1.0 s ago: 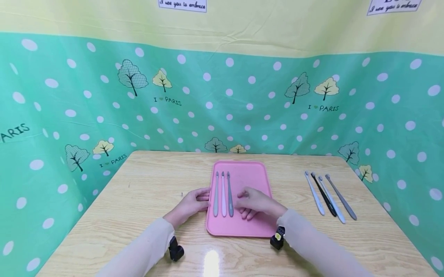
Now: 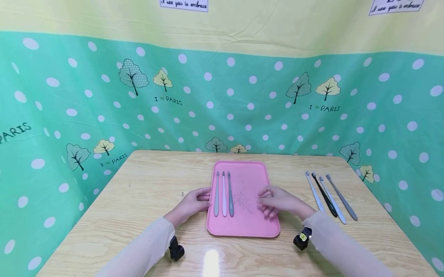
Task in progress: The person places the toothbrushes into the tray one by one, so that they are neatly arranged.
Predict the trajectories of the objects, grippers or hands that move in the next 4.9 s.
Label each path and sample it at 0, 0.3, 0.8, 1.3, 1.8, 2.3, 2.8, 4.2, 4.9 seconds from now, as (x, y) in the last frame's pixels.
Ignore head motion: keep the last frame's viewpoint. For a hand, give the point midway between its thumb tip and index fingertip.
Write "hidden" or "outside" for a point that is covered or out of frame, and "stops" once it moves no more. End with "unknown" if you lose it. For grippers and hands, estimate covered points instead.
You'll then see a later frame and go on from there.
light blue toothbrush: (315, 193) (315, 193) (315, 193) (315, 193) (315, 193) (313, 193) (314, 193) (301, 189) (291, 187)
right hand: (256, 200) (265, 198) (283, 200) (303, 198) (319, 200) (319, 203) (317, 205) (304, 200) (292, 198)

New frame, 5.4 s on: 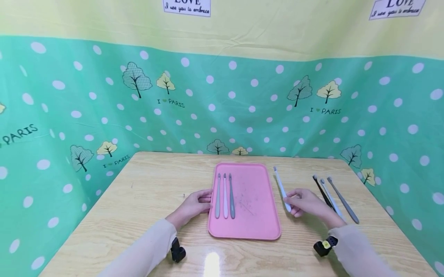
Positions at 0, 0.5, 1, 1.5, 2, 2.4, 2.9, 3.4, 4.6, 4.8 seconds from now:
light blue toothbrush: (282, 189) (271, 190) (261, 190) (254, 190) (247, 193) (242, 195) stops
right hand: (283, 200) (273, 201) (261, 202) (254, 203) (247, 206) (241, 208) (238, 209) (236, 207) stops

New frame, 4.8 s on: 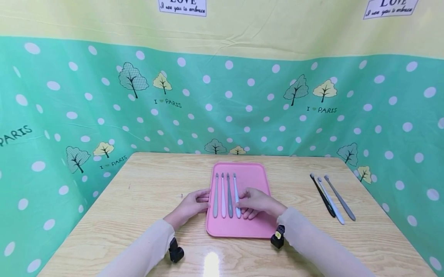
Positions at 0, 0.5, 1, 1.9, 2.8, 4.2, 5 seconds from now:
right hand: (235, 204) (242, 202) (251, 202) (270, 202) (309, 200) (328, 204) (324, 207)

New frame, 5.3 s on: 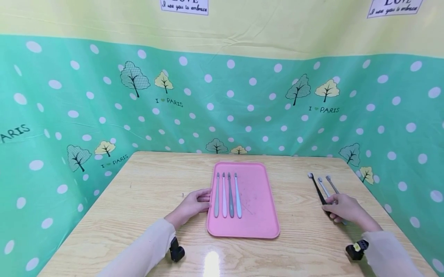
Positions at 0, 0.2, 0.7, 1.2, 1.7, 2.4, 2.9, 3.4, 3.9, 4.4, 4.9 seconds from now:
black toothbrush: (320, 195) (319, 194) (308, 192) (294, 191) (280, 191) (266, 191) (255, 191) (247, 195) stops
right hand: (325, 207) (323, 206) (312, 204) (295, 204) (280, 203) (266, 205) (255, 205) (247, 207) (243, 207) stops

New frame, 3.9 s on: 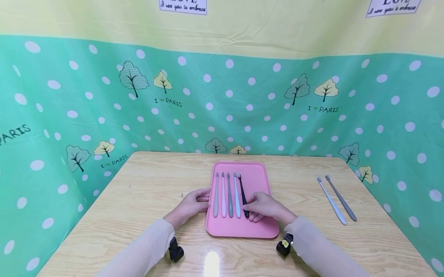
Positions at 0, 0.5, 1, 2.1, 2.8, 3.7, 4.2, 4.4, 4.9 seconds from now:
right hand: (242, 207) (242, 205) (242, 204) (243, 202) (247, 201) (262, 196) (274, 194) (280, 195) (296, 195)

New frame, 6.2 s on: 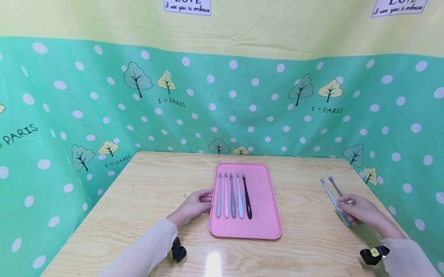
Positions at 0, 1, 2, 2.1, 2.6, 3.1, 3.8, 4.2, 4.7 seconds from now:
light blue toothbrush: (334, 201) (330, 199) (331, 201) (330, 202) (329, 200) (326, 199) (316, 197) (305, 196) (294, 196)
right hand: (338, 204) (341, 212) (338, 214) (338, 214) (337, 214) (333, 212) (322, 209) (310, 209) (296, 208)

